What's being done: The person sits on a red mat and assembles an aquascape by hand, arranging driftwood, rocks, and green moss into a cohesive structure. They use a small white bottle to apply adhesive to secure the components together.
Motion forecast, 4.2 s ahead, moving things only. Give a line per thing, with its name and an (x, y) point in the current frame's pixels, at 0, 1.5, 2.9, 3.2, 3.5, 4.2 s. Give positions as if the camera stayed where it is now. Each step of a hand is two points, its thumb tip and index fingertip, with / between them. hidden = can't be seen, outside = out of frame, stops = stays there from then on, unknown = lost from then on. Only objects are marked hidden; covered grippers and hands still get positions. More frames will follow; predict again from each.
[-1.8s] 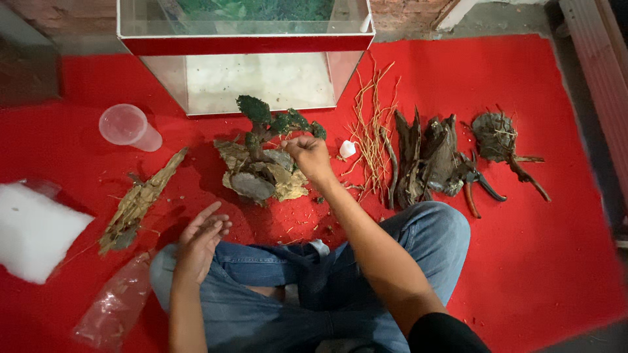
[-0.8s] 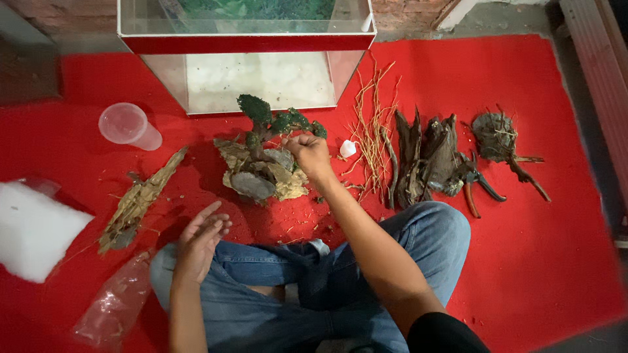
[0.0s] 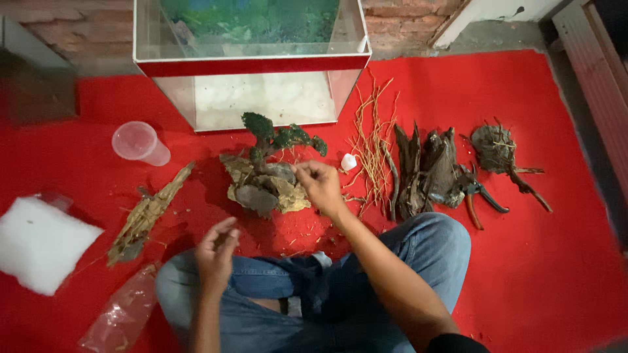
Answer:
thin tan root piece: (292, 167) (292, 210) (302, 209) (298, 209) (301, 208) (304, 207)
left hand: (235, 238)/(234, 225) (293, 231)/(288, 221) (300, 218)/(302, 217) (289, 222)/(293, 221) (296, 220)/(299, 218) (300, 217)/(305, 218)
right hand: (294, 172)/(293, 176) (303, 208)/(296, 204) (307, 208)/(307, 207) (307, 213)/(307, 211) (306, 216)/(310, 214) (309, 209)/(310, 210)

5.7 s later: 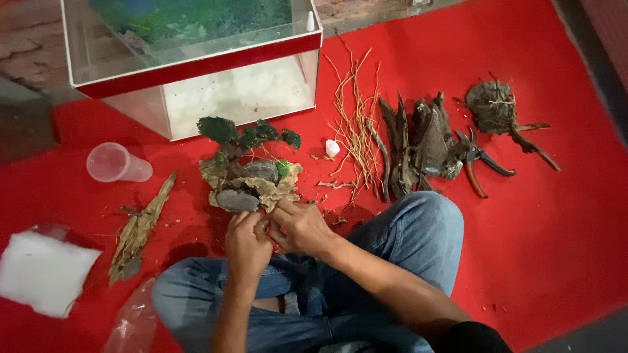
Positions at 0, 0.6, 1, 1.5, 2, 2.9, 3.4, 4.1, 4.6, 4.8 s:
thin tan root piece: hidden (272, 207) (273, 214) hidden hidden (268, 186) (271, 160) (265, 156) stops
left hand: (266, 223)/(265, 230) (267, 213)/(268, 213) (268, 217)/(270, 217) (262, 232)/(268, 227) (253, 234)/(258, 221) (264, 184)/(261, 171) (228, 200)/(220, 188) (220, 216)/(213, 204) stops
right hand: (271, 230)/(277, 231) (280, 212)/(279, 212) (277, 217)/(281, 223) (274, 225)/(274, 223) (313, 173)/(320, 175) (268, 202)/(265, 197) (277, 174)/(275, 173) (270, 168)/(267, 167) stops

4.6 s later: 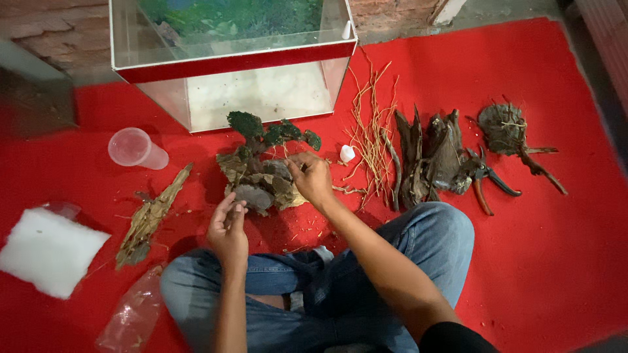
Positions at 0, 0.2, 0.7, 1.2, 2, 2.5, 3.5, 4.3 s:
thin tan root piece: (286, 153) (287, 153) (285, 155) (281, 155) (279, 158) (276, 161) (253, 226) (263, 251)
left hand: (240, 212)/(234, 199) (240, 213)/(235, 200) (242, 214)/(236, 201) (243, 214)/(238, 203) (273, 184)/(269, 177) (274, 182)/(272, 172) (249, 232)/(251, 231) (256, 241)/(255, 238)
right hand: (289, 167)/(287, 164) (288, 165)/(287, 163) (287, 168)/(286, 168) (283, 168)/(283, 168) (281, 169)/(279, 167) (281, 168)/(277, 168) (344, 185)/(349, 185) (290, 254)/(295, 255)

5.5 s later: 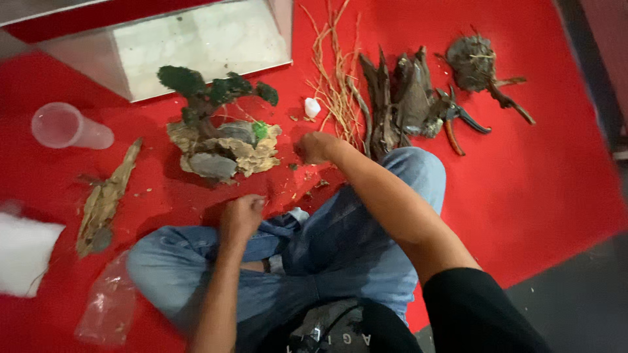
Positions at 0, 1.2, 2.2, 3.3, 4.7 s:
left hand: (259, 207)/(262, 205) (251, 206)/(257, 203) (253, 205)/(256, 202) (254, 202)/(257, 200) (256, 160)/(255, 157)
right hand: (303, 164)/(313, 163) (297, 159)/(299, 156) (317, 135)/(318, 138) (298, 165)/(302, 161) (258, 154)/(256, 150)

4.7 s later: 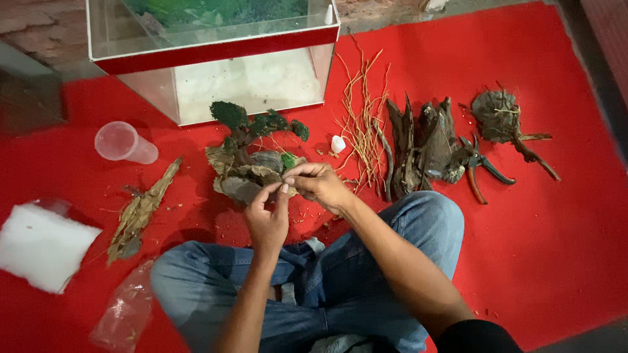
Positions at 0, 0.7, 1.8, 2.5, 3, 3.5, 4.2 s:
short tan root sliver: (285, 181) (282, 182) (300, 162) (301, 158) (302, 157) (289, 174) (286, 178)
left hand: (287, 191)/(285, 188) (281, 193)/(284, 191) (307, 218)/(309, 218) (276, 226)/(274, 221) (276, 229)/(279, 226) (280, 200)/(281, 197) (283, 196)/(280, 192)
right hand: (289, 185)/(287, 181) (282, 191)/(279, 185) (306, 171)/(303, 170) (305, 162)/(303, 159) (307, 161)/(304, 158) (293, 179)/(292, 178) (293, 182)/(290, 179)

